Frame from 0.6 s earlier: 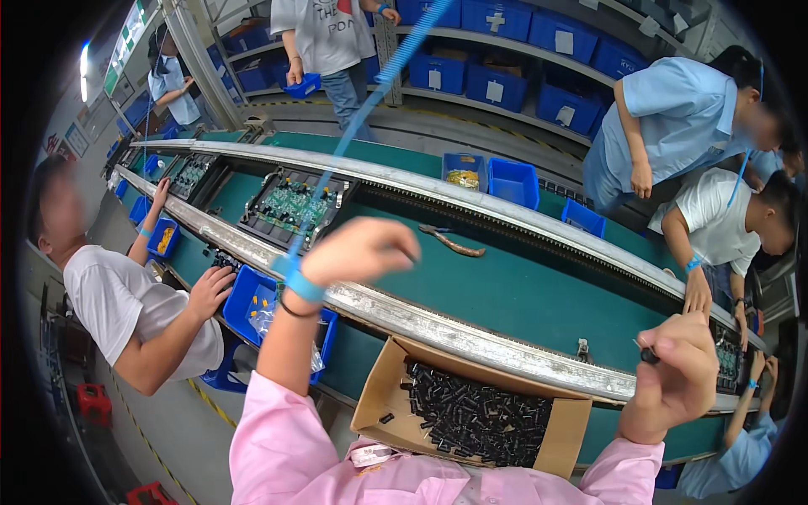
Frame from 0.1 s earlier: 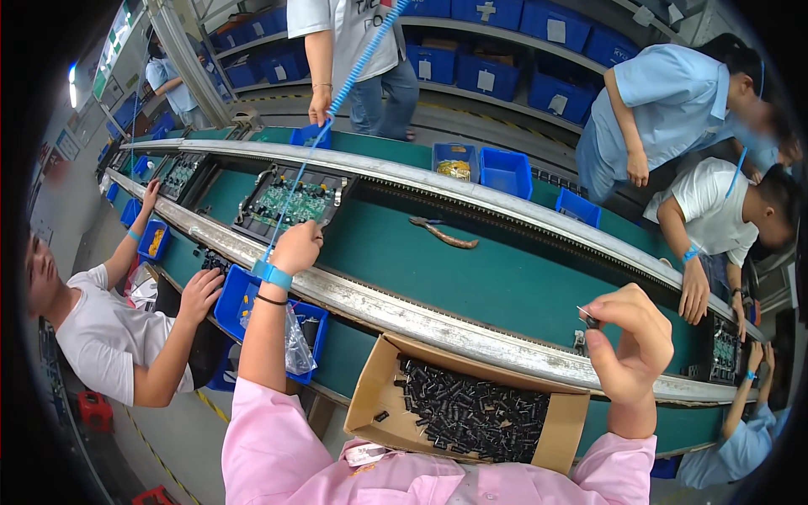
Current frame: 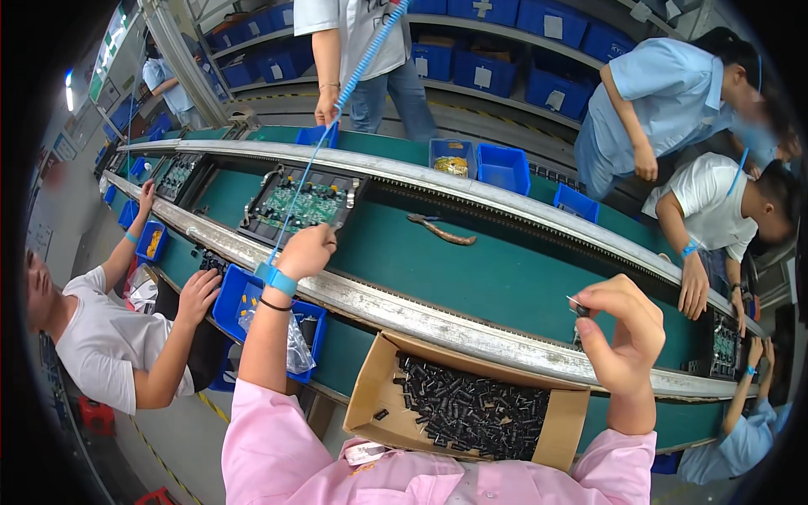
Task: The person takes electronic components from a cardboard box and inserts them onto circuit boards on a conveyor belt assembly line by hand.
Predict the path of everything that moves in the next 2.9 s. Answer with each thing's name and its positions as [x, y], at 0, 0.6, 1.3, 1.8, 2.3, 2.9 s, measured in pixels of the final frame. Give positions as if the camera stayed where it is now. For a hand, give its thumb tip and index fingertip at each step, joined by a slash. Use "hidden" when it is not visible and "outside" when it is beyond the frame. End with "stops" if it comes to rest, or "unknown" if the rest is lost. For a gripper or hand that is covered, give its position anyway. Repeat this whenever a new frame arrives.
small black capacitor: [582, 309] [562, 280] [540, 294] stops
black carrier tray with green circuit boards: [303, 207] [445, 252] [493, 266] stops
left hand: [328, 247]/[329, 246] [495, 326]/[496, 323] [544, 411]/[550, 410] [541, 411]/[541, 412] [536, 409]/[532, 411] [528, 397]/[532, 397]
right hand: [580, 325]/[580, 303] [565, 296]/[561, 277] [546, 297]/[545, 297] [548, 300]/[549, 301] [547, 297]/[546, 300] [546, 308]/[547, 302]

